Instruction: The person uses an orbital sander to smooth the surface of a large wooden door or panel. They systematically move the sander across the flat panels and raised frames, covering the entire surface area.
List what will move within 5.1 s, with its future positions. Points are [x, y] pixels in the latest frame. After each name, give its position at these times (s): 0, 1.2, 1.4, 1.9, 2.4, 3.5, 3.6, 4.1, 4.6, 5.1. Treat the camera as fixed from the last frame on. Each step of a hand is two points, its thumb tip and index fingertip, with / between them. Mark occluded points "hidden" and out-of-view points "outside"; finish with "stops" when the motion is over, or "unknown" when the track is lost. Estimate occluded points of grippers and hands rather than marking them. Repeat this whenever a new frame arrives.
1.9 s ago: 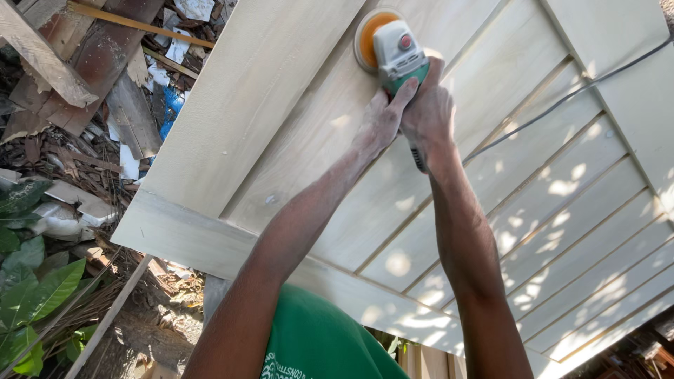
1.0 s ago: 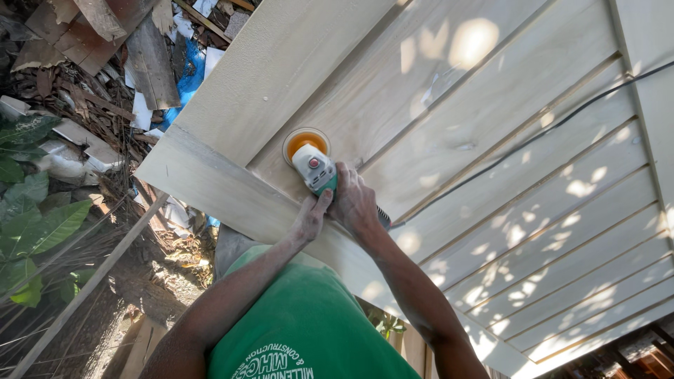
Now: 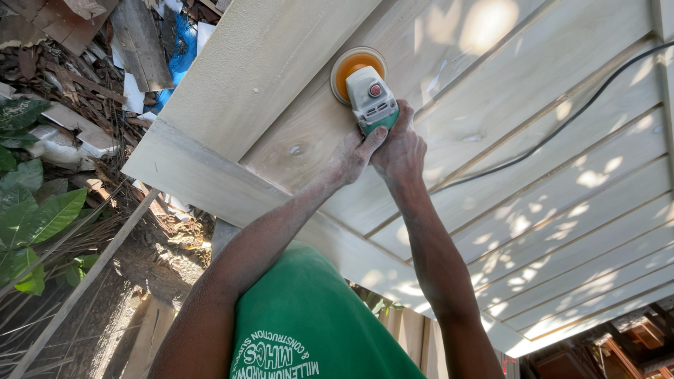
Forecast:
green and silver corded sander with orange disc: [377, 112] [437, 55] [448, 45] [484, 15] outside outside [582, 12] [409, 120] [311, 199] [309, 178]
left hand: [384, 130]/[383, 115] [448, 76]/[424, 80] [461, 65]/[435, 74] [497, 32]/[460, 47] outside/[499, 11] [474, 36]/outside [435, 64]/[451, 13] [321, 175]/[315, 135] [207, 136]/[153, 111] [211, 130]/[161, 106]
right hand: [363, 131]/[399, 102] [416, 76]/[465, 47] [427, 68]/[478, 41] [463, 33]/[512, 6] outside [551, 29]/outside [537, 44]/[603, 14] [399, 143]/[435, 108] [318, 226]/[330, 184] [309, 198]/[327, 166]

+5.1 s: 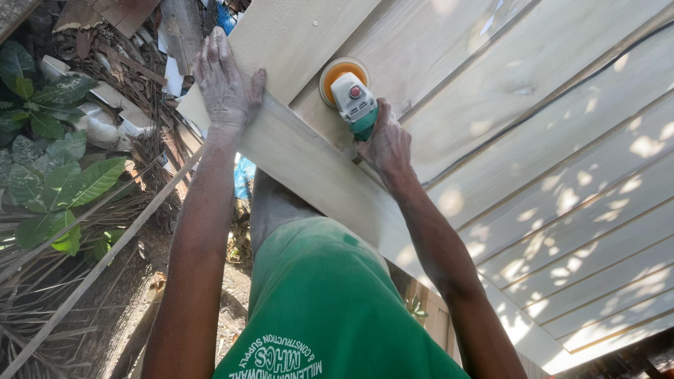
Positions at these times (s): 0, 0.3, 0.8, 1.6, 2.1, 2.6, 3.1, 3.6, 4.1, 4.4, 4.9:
green and silver corded sander with orange disc: [361, 113] [345, 136] [358, 155] [479, 58] [397, 105] [390, 115] [368, 123] [438, 103] outside outside [405, 87]
left hand: [263, 71]/[223, 34] [263, 71]/[222, 35] [262, 75]/[222, 36] [365, 102]/[372, 57] [292, 80]/[272, 31] [292, 76]/[268, 26] [296, 72]/[275, 21] [366, 109]/[371, 61] [453, 42]/outside [486, 10]/outside [379, 126]/[382, 115]
right hand: [359, 136]/[381, 98] [346, 158]/[365, 121] [360, 179]/[378, 143] [461, 85]/[505, 54] [398, 136]/[423, 94] [393, 144]/[415, 105] [377, 157]/[390, 112] [434, 130]/[461, 93] outside outside [392, 105]/[432, 74]

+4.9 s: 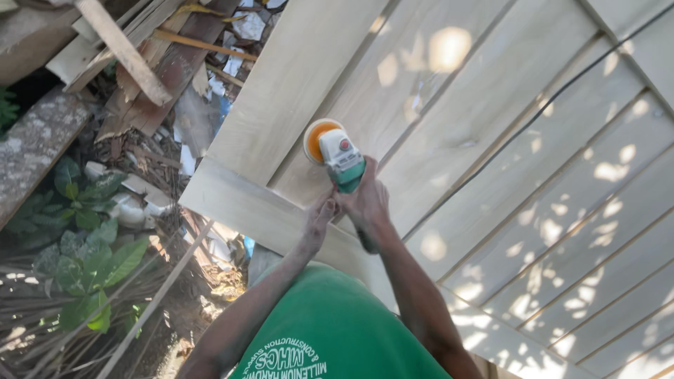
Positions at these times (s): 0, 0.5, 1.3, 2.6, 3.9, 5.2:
green and silver corded sander with orange disc: [347, 169] [255, 200] [280, 136] outside [305, 85] [331, 20]
left hand: [331, 203]/[336, 190] [267, 205]/[272, 192] [289, 142]/[299, 135] outside/[430, 6] [316, 88]/[324, 87] [344, 20]/[351, 27]
right hand: [334, 187]/[364, 158] [257, 223]/[265, 182] [275, 155]/[291, 121] [399, 19]/outside [303, 109]/[321, 68] [337, 40]/[356, 13]

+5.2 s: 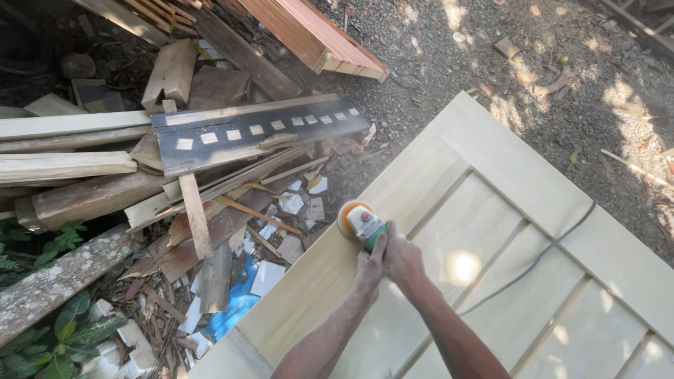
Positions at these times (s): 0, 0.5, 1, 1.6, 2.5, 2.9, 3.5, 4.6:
green and silver corded sander with orange disc: [372, 234] [435, 175] [460, 147] [365, 243] [276, 311] [350, 242] [426, 168] [431, 161]
left hand: [382, 237]/[384, 238] [447, 175]/[445, 182] [470, 148]/[461, 158] [372, 249]/[375, 244] [283, 322]/[292, 309] [358, 249]/[359, 244] [435, 171]/[429, 181] [448, 153]/[440, 168]
right hand: [375, 249]/[391, 233] [432, 187]/[452, 175] [452, 156]/[478, 149] [358, 262]/[382, 239] [278, 327]/[290, 301] [342, 255]/[364, 235] [420, 179]/[444, 162] [431, 171]/[444, 163]

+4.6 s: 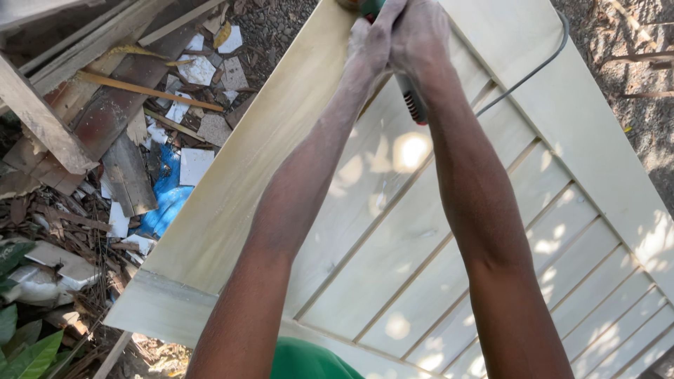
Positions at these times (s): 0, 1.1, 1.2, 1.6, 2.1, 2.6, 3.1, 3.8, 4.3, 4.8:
green and silver corded sander with orange disc: [377, 8] [371, 68] [384, 41] [421, 9] [302, 142] [190, 288] [228, 258] [291, 160] [364, 86] [431, 27]
left hand: outside/[390, 19] [383, 79]/[378, 76] [398, 50]/[390, 51] [446, 3]/[427, 27] [311, 157]/[311, 140] [201, 294]/[217, 277] [239, 266]/[251, 250] [299, 173]/[303, 157] [377, 101]/[364, 96] [454, 13]/[436, 33]
right hand: [376, 28]/[397, 13] [370, 92]/[397, 66] [380, 65]/[412, 37] [416, 26]/[436, 21] [297, 167]/[326, 135] [207, 315]/[204, 273] [233, 282]/[244, 244] [280, 183]/[307, 152] [355, 106]/[383, 80] [420, 36]/[459, 1]

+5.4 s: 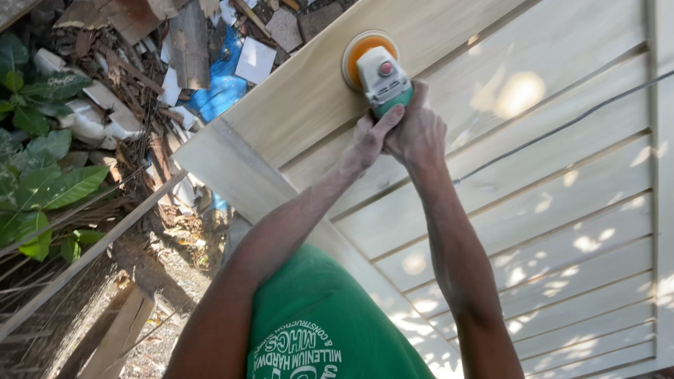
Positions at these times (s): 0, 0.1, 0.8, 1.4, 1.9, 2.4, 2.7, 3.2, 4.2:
green and silver corded sander with orange disc: [391, 96] [354, 117] [326, 158] [317, 151] [341, 138] [448, 71] [525, 21] outside [301, 134]
left hand: [398, 108]/[397, 103] [360, 131]/[367, 127] [332, 169]/[341, 163] [322, 164]/[331, 159] [346, 154]/[351, 145] [458, 88]/[442, 72] [543, 37]/[509, 35] [521, 52]/[536, 5] [222, 143]/[196, 113]
right hand: [377, 117]/[417, 84] [345, 142]/[377, 110] [325, 180]/[349, 147] [321, 176]/[343, 147] [345, 161]/[371, 131] [447, 87]/[479, 70] [513, 39]/[557, 22] outside [312, 168]/[324, 127]

